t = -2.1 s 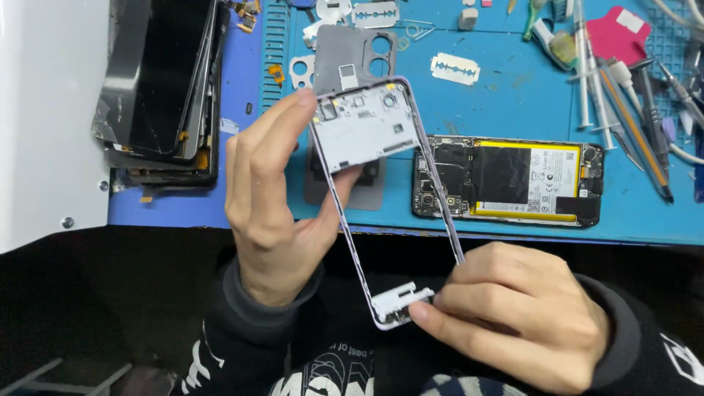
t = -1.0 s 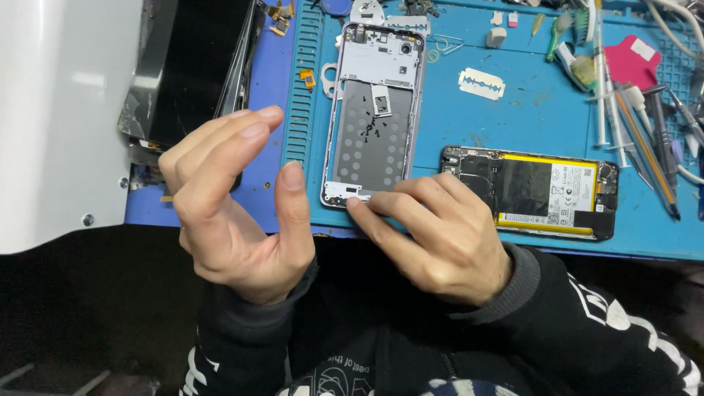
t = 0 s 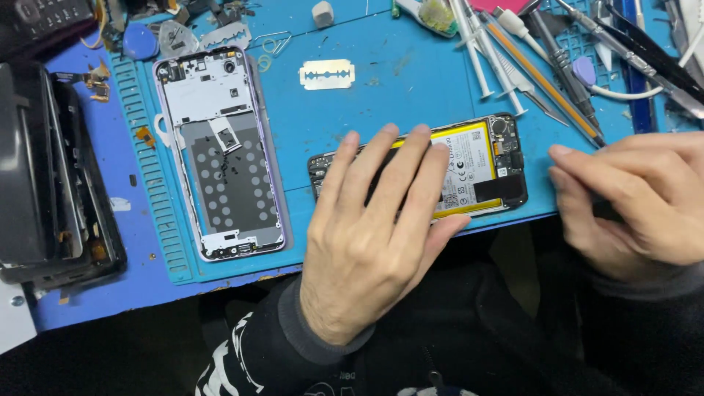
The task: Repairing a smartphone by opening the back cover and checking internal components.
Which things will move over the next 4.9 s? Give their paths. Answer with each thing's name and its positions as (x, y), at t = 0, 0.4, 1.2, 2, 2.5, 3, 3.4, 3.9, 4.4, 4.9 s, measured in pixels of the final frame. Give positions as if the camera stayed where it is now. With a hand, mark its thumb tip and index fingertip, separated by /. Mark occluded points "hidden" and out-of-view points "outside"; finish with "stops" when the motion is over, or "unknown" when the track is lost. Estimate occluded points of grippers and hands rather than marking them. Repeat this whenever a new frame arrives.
opened smartphone with yellow-edged battery: (424, 173) (424, 173) (424, 173) (424, 173) (417, 187) (426, 180) (407, 190) (407, 191) (405, 192) (403, 196)
black graphite film: (404, 175) (404, 175) (404, 175) (404, 175) (405, 186) (407, 181) (400, 185) (397, 185) (378, 191) (336, 196)
left hand: (460, 218)/(436, 147) (470, 227)/(424, 134) (326, 283)/(326, 278) (353, 255)/(331, 228) (349, 246)/(335, 226) (288, 282)/(256, 298) (312, 291)/(274, 302) (317, 279)/(278, 301) (332, 264)/(321, 256) (305, 280)/(283, 281)
right hand: (559, 164)/(563, 154) (551, 163)/(555, 153) (526, 183)/(525, 167) (425, 238)/(396, 207) (450, 238)/(417, 209) (460, 230)/(414, 193) (429, 231)/(385, 205) (411, 249)/(388, 210) (373, 233)/(356, 202) (345, 299)/(315, 280)

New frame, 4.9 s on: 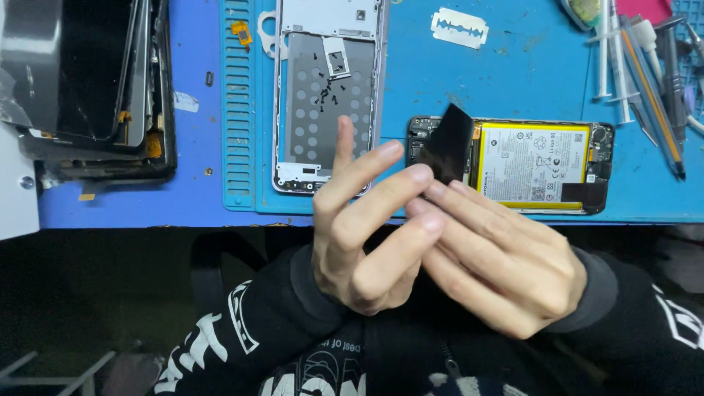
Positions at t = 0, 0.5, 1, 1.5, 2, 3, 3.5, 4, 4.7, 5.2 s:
black graphite film: (447, 145) (443, 144) (427, 146) (412, 149) stops
left hand: (424, 222)/(428, 214) (469, 232)/(466, 151) (464, 218)/(456, 155) (474, 212)/(447, 143) (450, 201)/(443, 143) (453, 201)/(442, 147) (453, 203)/(442, 149) (454, 207)/(446, 148) (451, 209)/(446, 149) (455, 209)/(460, 155)
right hand: (444, 255)/(424, 226) (525, 259)/(527, 237) (531, 212)/(517, 189) (524, 212)/(519, 184) (491, 214)/(479, 185) (485, 201)/(473, 181) (493, 201)/(477, 174) (496, 208)/(467, 190) (498, 211)/(463, 185) (492, 218)/(470, 195)

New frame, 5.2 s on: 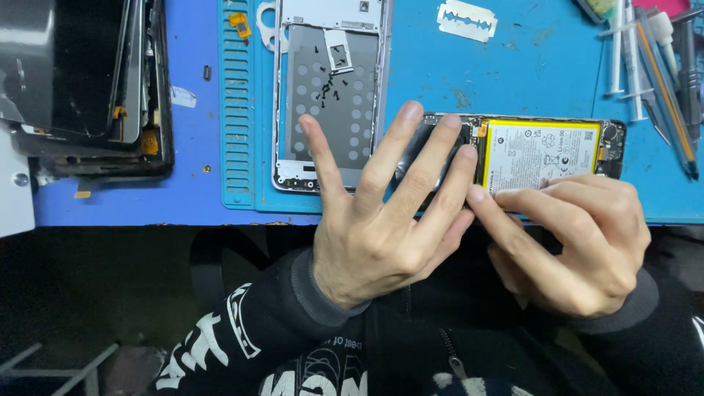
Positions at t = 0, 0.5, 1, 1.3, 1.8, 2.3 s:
opened smartphone with yellow-edged battery: (513, 163) (522, 162) (529, 151) (528, 149) (530, 149) (573, 143)
black graphite film: (417, 148) (435, 144) (465, 130) (465, 127) (471, 123) (534, 109)
left hand: (461, 208)/(467, 152) (464, 207)/(471, 149) (475, 199)/(483, 172) (466, 198)/(480, 175) (477, 198)/(483, 170) (592, 207)/(596, 100)
right hand: (499, 217)/(477, 194) (504, 218)/(482, 186) (633, 205)/(622, 180) (668, 192)/(663, 167) (644, 191)/(655, 156) (625, 207)/(676, 170)

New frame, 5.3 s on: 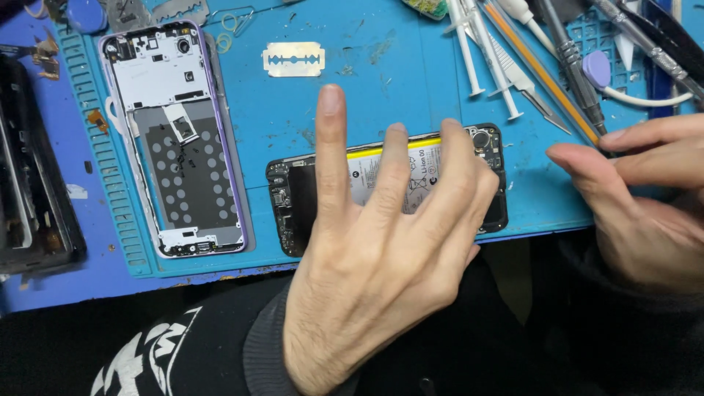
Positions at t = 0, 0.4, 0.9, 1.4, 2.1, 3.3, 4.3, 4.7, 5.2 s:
opened smartphone with yellow-edged battery: (387, 189) (388, 190) (390, 188) (390, 188) (393, 183) (405, 181) (403, 182) (403, 177) (399, 176)
black graphite film: (305, 198) (305, 198) (271, 191) (301, 198) (287, 202) (301, 195) stops
left hand: (469, 219)/(463, 162) (460, 223)/(445, 172) (415, 245)/(399, 183) (325, 270)/(319, 254) (362, 265)/(335, 199) (343, 257)/(315, 217) (341, 260)/(312, 215) (339, 257)/(309, 219) (337, 256)/(306, 222)
right hand: (567, 173)/(565, 166) (570, 165)/(584, 167) (641, 187)/(607, 188) (623, 144)/(609, 102) (603, 114)/(593, 99) (464, 142)/(452, 128) (331, 172)/(292, 141) (380, 178)/(376, 168) (355, 181)/(381, 186)

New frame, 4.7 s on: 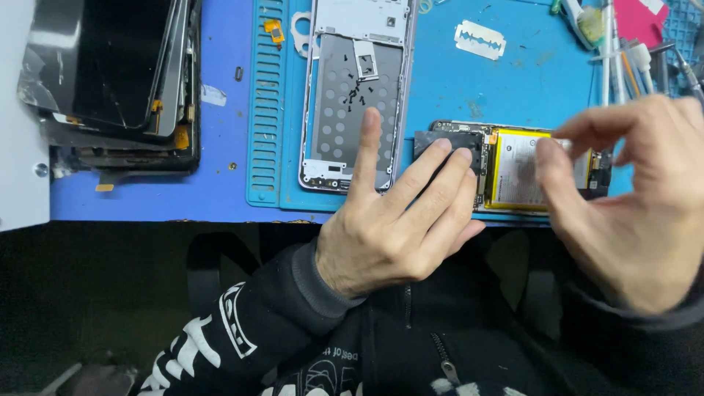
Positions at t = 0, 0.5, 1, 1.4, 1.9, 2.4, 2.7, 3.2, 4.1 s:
left hand: (467, 219)/(457, 177) (464, 219)/(456, 179) (462, 218)/(452, 180) (462, 225)/(449, 195) (462, 225)/(451, 194) (468, 224)/(449, 197) (465, 216)/(445, 195) (466, 207)/(445, 190) (465, 210)/(449, 188)
right hand: (542, 155)/(563, 141) (519, 152)/(549, 160) (490, 134)/(515, 140) (481, 144)/(514, 133) (481, 144)/(519, 138) (542, 144)/(562, 113) (502, 148)/(508, 112) (522, 134)/(520, 114) (522, 159)/(503, 127)

